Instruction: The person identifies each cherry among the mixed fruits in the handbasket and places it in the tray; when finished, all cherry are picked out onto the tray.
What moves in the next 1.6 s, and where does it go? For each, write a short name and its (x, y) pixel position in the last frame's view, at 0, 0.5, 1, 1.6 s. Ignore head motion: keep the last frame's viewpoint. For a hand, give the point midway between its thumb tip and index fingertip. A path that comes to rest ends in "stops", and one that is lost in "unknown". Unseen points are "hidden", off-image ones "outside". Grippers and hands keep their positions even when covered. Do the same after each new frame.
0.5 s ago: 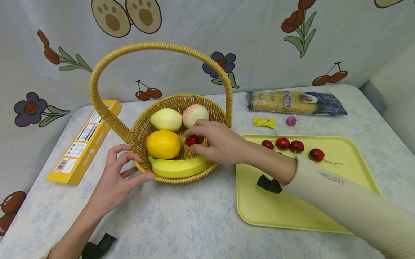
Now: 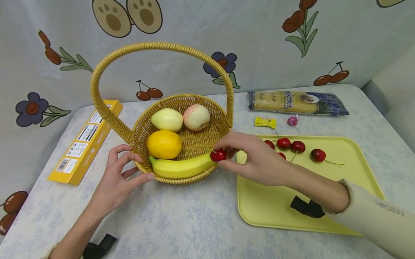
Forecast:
red cherry: (219, 155) (270, 158) (301, 157) (301, 159)
right hand: (219, 159) (271, 161) (301, 159) (301, 160)

